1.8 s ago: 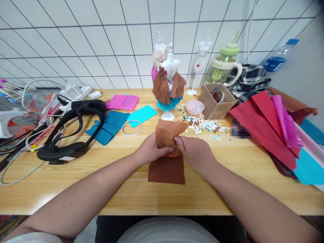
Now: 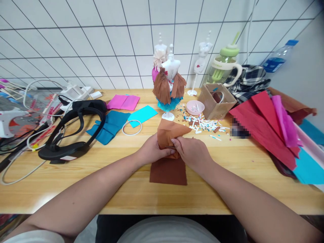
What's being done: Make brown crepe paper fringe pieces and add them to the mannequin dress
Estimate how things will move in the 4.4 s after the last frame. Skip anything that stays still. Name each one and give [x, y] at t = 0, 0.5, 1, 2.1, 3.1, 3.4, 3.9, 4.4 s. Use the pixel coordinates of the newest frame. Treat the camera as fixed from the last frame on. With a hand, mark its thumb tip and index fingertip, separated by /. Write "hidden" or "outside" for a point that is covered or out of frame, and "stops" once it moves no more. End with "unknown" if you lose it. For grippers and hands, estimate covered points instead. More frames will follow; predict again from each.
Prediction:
black thread snips: [174, 147] [174, 148] [178, 140] [178, 141] stops
left hand: [176, 152]/[175, 139] [177, 153]/[176, 139] [171, 140]/[170, 138] [173, 144]/[175, 129] [174, 145]/[174, 129] stops
right hand: [173, 140]/[179, 147] [173, 140]/[178, 147] [180, 134]/[183, 142] [180, 135]/[182, 143] [179, 136]/[181, 142] stops

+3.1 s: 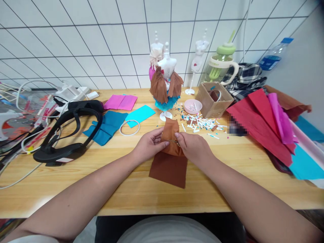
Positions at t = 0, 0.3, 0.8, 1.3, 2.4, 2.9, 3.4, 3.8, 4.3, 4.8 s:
large brown crepe paper sheet: [170, 157] [170, 157] [170, 157] [170, 158] [171, 159] [171, 160] [171, 161] [171, 163] [170, 171] [140, 126]
small brown crepe paper piece: hidden hidden hidden hidden hidden hidden hidden hidden [174, 137] [174, 149]
black thread snips: [176, 142] [174, 141] [175, 141] [174, 142] [175, 142] [175, 143] [178, 141] [181, 139] [185, 137] [181, 142]
left hand: [172, 144]/[172, 128] [172, 146]/[173, 128] [172, 145]/[173, 128] [173, 146]/[172, 129] [172, 146]/[173, 128] [172, 147]/[172, 128] [173, 149]/[172, 128] [172, 151]/[172, 130] [171, 166]/[175, 142] [129, 124]/[133, 119]
right hand: [176, 135]/[180, 142] [175, 136]/[179, 142] [176, 135]/[179, 142] [175, 136]/[178, 143] [176, 135]/[179, 143] [175, 136]/[177, 143] [173, 137]/[176, 144] [172, 138]/[176, 144] [187, 127]/[184, 139] [179, 143]/[177, 143]

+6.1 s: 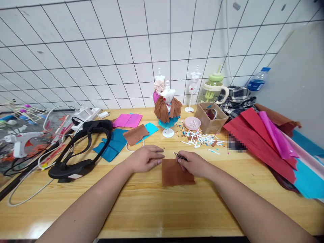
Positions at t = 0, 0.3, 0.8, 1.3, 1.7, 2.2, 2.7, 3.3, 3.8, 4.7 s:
small brown crepe paper piece: [177, 173] [168, 163] [173, 159] [166, 164] [170, 163] [170, 161] [169, 156] [169, 152] [171, 157] [170, 157]
black thread snips: [180, 157] [179, 158] [192, 139] [188, 140] [183, 148] [190, 146] stops
left hand: [160, 159]/[165, 155] [154, 148]/[157, 140] [167, 175]/[172, 164] [158, 166]/[159, 170] [165, 167]/[163, 168] [165, 163]/[165, 164] [164, 157]/[167, 155] [164, 158]/[167, 158] [164, 160]/[166, 160] [164, 157]/[164, 160]
right hand: [178, 160]/[177, 163] [176, 160]/[175, 163] [189, 142]/[186, 143] [188, 143]/[185, 144] [184, 150]/[182, 147] [175, 162]/[172, 159] [175, 160]/[173, 154] [175, 154]/[175, 151] [178, 158]/[176, 152] [177, 157]/[175, 159]

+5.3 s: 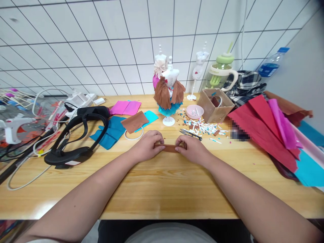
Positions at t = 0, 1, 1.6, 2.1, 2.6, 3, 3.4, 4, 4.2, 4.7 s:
small brown crepe paper piece: [170, 148] [170, 146] [166, 139] [164, 136] [165, 137] [166, 135] [161, 130] [156, 127] [156, 128] [158, 130]
black thread snips: [192, 134] [192, 134] [192, 134] [192, 134] [192, 134] [192, 134] [187, 135] [179, 148] [177, 148] [173, 154]
left hand: [163, 146]/[164, 145] [165, 146]/[163, 149] [157, 140]/[155, 140] [169, 138]/[172, 146] [171, 143]/[170, 153] [174, 150]/[176, 149] [169, 140]/[169, 142] [164, 135]/[165, 136] [165, 135]/[165, 138] [167, 137]/[166, 140]
right hand: [177, 148]/[177, 147] [176, 144]/[176, 146] [180, 139]/[181, 140] [173, 147]/[175, 150] [172, 144]/[174, 145] [173, 143]/[175, 143] [189, 137]/[188, 137] [175, 144]/[175, 143] [173, 140]/[171, 148] [170, 144]/[170, 154]

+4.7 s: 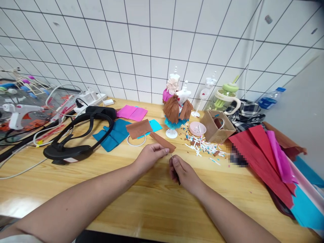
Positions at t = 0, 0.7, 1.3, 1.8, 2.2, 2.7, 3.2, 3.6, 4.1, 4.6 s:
small brown crepe paper piece: [163, 142] [164, 143] [163, 143] [164, 145] [164, 145] [165, 146] [170, 149] [167, 148] [159, 139] [161, 143]
black thread snips: [175, 168] [176, 168] [177, 170] [176, 161] [176, 160] [176, 161] [186, 157] [185, 157] [177, 168] [178, 169]
left hand: [171, 150]/[169, 153] [173, 152]/[171, 156] [172, 150]/[170, 153] [172, 155]/[172, 155] [172, 156]/[173, 156] [172, 157]/[173, 156] [176, 164]/[177, 163] [176, 163]/[178, 161] [169, 147]/[168, 150] [172, 151]/[172, 154]
right hand: [173, 158]/[171, 168] [172, 157]/[172, 166] [173, 156]/[172, 167] [176, 156]/[173, 167] [174, 158]/[175, 169] [173, 159]/[178, 169] [177, 157]/[178, 159] [174, 161]/[177, 160] [173, 161]/[170, 168] [171, 161]/[171, 167]

